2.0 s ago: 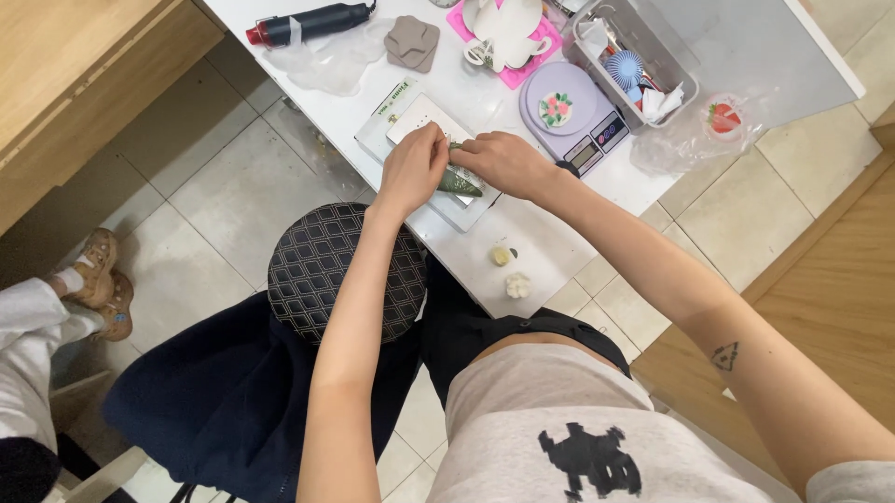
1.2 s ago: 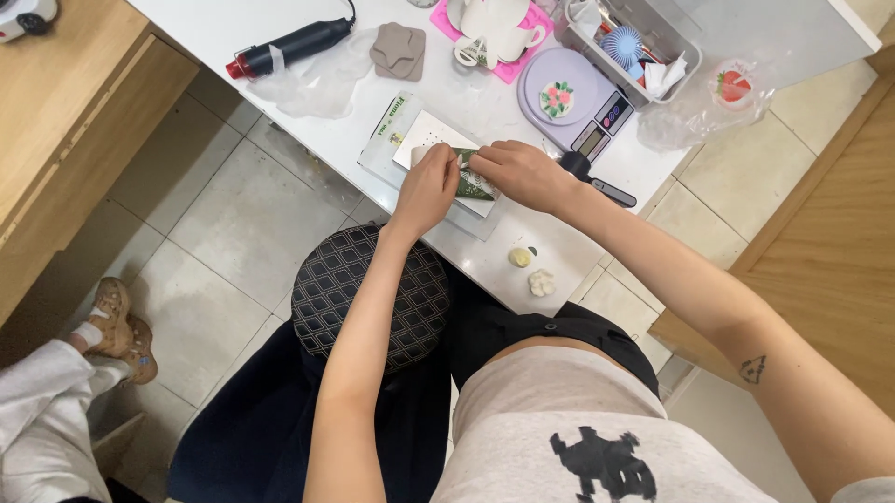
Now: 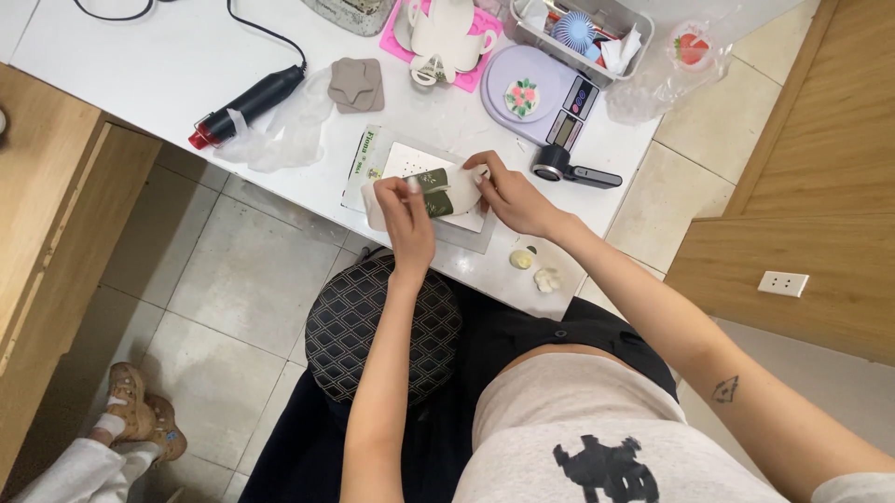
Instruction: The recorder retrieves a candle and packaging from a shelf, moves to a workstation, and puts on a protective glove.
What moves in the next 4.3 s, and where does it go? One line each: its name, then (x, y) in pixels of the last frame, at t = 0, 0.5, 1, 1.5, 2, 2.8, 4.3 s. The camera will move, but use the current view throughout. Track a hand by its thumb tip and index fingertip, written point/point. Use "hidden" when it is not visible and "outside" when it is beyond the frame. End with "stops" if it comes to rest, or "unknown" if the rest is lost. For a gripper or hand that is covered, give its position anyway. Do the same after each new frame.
cream and green petal-fold paper box: (434, 194) (429, 202) (426, 195) (451, 80) (468, 11) (446, 22) (448, 22)
left hand: (421, 186)/(412, 187) (457, 250)/(438, 171) (451, 258)/(449, 164) (471, 159)/(483, 50) (485, 64)/outside (473, 86)/(459, 23) (445, 354)/(457, 303)
right hand: (476, 183)/(469, 171) (484, 186)/(476, 173) (481, 196)/(471, 178) (517, 110)/(512, 90) (520, 21)/(522, 7) (483, 56)/(482, 30) (649, 284)/(644, 268)

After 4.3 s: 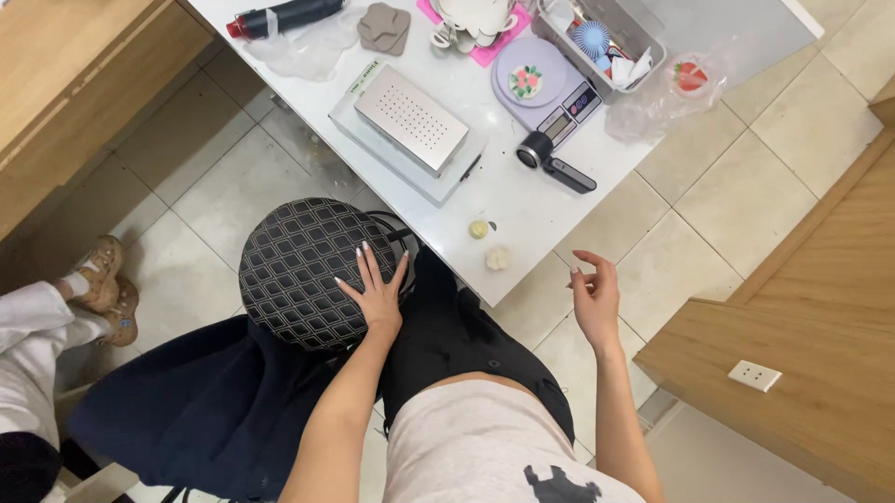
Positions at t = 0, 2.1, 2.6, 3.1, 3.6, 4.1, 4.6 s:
translucent disposable glove: (322, 42) (322, 42) (322, 42) (322, 42) outside outside outside
left hand: (377, 297)/(404, 252) (356, 67)/(346, 42) unknown
right hand: (575, 271)/(576, 255) (416, 119)/(442, 69) unknown

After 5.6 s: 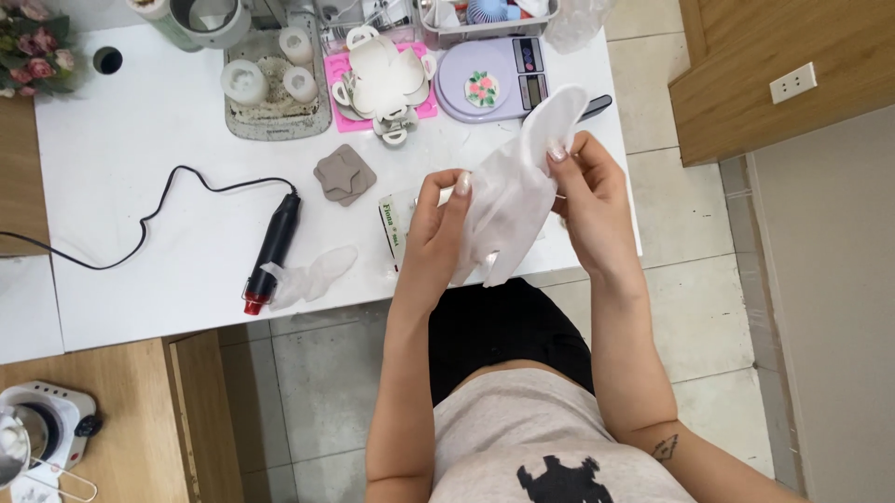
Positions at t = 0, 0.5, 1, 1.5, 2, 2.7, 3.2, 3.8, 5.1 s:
translucent disposable glove: (512, 196) (505, 173) (515, 205) (521, 195) (507, 193) (489, 138) (520, 142) (549, 158) (534, 192)
left hand: (461, 187)/(469, 180) (464, 205)/(429, 174) (504, 190)/(512, 185) (514, 200)/(520, 178) (488, 185)/(489, 160) (496, 154)/(473, 156) (487, 141)/(452, 141) (517, 176)/(526, 140) (513, 203)/(498, 129)
right hand: (562, 167)/(564, 184) (563, 148)/(549, 135) (519, 220)/(516, 205) (530, 194)/(543, 174) (522, 192)/(528, 172) (508, 166)/(524, 147) (553, 133)/(591, 128) (569, 151)/(598, 111) (556, 203)/(565, 164)

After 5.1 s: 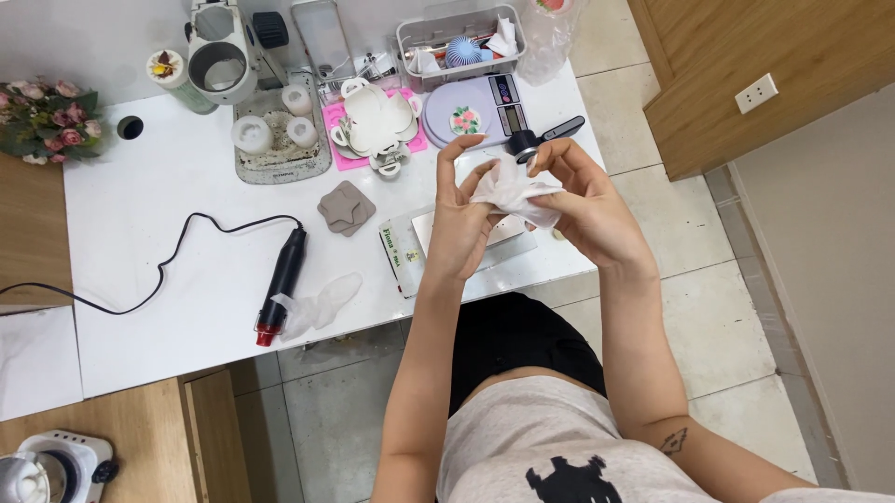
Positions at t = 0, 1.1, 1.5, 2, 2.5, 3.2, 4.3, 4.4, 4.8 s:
translucent disposable glove: (515, 191) (553, 217) (522, 146) (483, 138) (473, 182) (510, 215) (519, 179) (528, 159) (520, 191)
left hand: (498, 205)/(477, 141) (543, 240)/(564, 215) (475, 144)/(496, 147) (443, 146)/(483, 111) (461, 178)/(484, 170) (463, 255)/(479, 237) (439, 252)/(445, 243) (458, 238)/(462, 232) (512, 194)/(497, 187)
right hand: (534, 198)/(538, 163) (560, 151)/(546, 160) (518, 176)/(500, 172) (518, 200)/(537, 176) (493, 218)/(502, 200) (538, 220)/(544, 215) (533, 159)/(536, 157) (533, 151)/(530, 142) (522, 169)/(522, 149)

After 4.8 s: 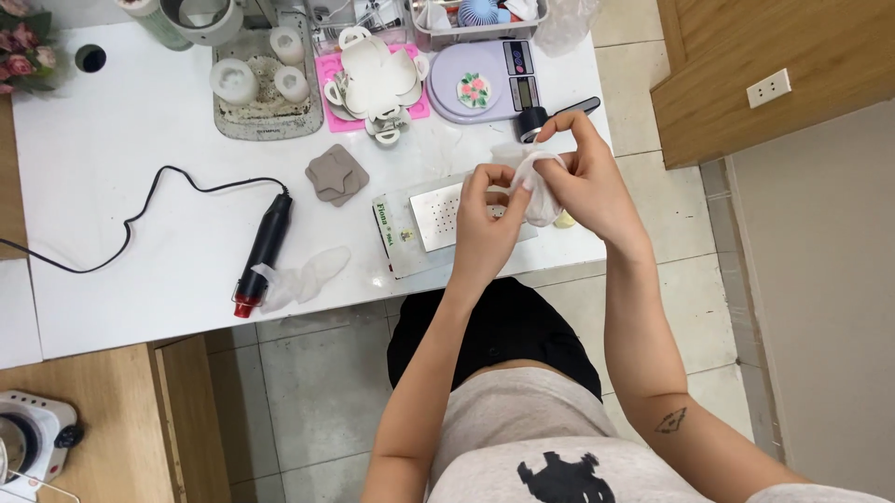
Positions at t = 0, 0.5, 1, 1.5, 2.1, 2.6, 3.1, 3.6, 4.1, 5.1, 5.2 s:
translucent disposable glove: (536, 184) (540, 183) (567, 175) (550, 193) (560, 212) (544, 191) (550, 189) (566, 198) (563, 207) (590, 224) (589, 227)
left hand: (527, 186)/(511, 176) (541, 186)/(544, 170) (563, 235)/(574, 218) (608, 237)/(624, 229) (530, 197)/(531, 189) (489, 167)/(486, 173) (496, 168)/(493, 176) (536, 175)/(535, 159) (529, 165)/(521, 176) (554, 191)/(554, 164) (582, 197)/(583, 183)
right hand: (542, 160)/(544, 137) (565, 213)/(550, 193) (589, 194)/(566, 182) (559, 231)/(556, 221) (594, 198)/(569, 182) (593, 188)/(564, 175) (603, 186)/(575, 170) (604, 191)/(575, 166) (604, 193)/(579, 178) (681, 193)/(593, 188) (675, 197)/(587, 186)

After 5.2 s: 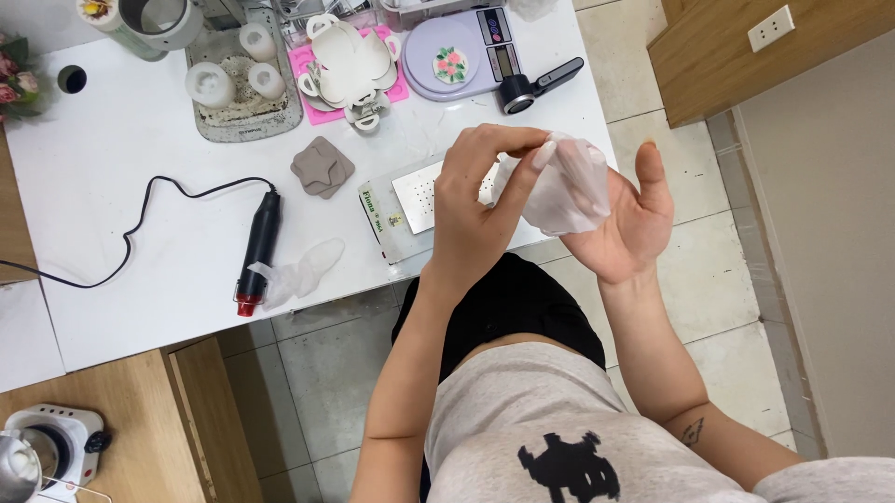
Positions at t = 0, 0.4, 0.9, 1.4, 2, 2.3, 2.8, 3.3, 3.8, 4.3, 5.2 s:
translucent disposable glove: (559, 186) (558, 170) (551, 177) (539, 121) (552, 133) (556, 130) (605, 101) (645, 64) (650, 68) (693, 75) (674, 126)
left hand: (540, 153)/(541, 139) (508, 131)/(504, 135) (548, 201)/(483, 121) (551, 187)/(536, 158) (576, 192)/(590, 184) (595, 195)/(603, 176) (576, 153)/(563, 139) (593, 158)/(588, 167) (604, 156)/(606, 162) (627, 186)/(615, 186) (584, 35)/(605, 30)
right hand: (652, 146)/(557, 144) (604, 155)/(574, 130) (648, 143)/(545, 137) (602, 171)/(551, 118) (575, 159)/(559, 159) (569, 145)/(562, 96) (638, 119)/(613, 78) (657, 75)/(661, 43) (722, 54)/(689, 11) (825, 23)/outside (646, 82)/(613, 84)

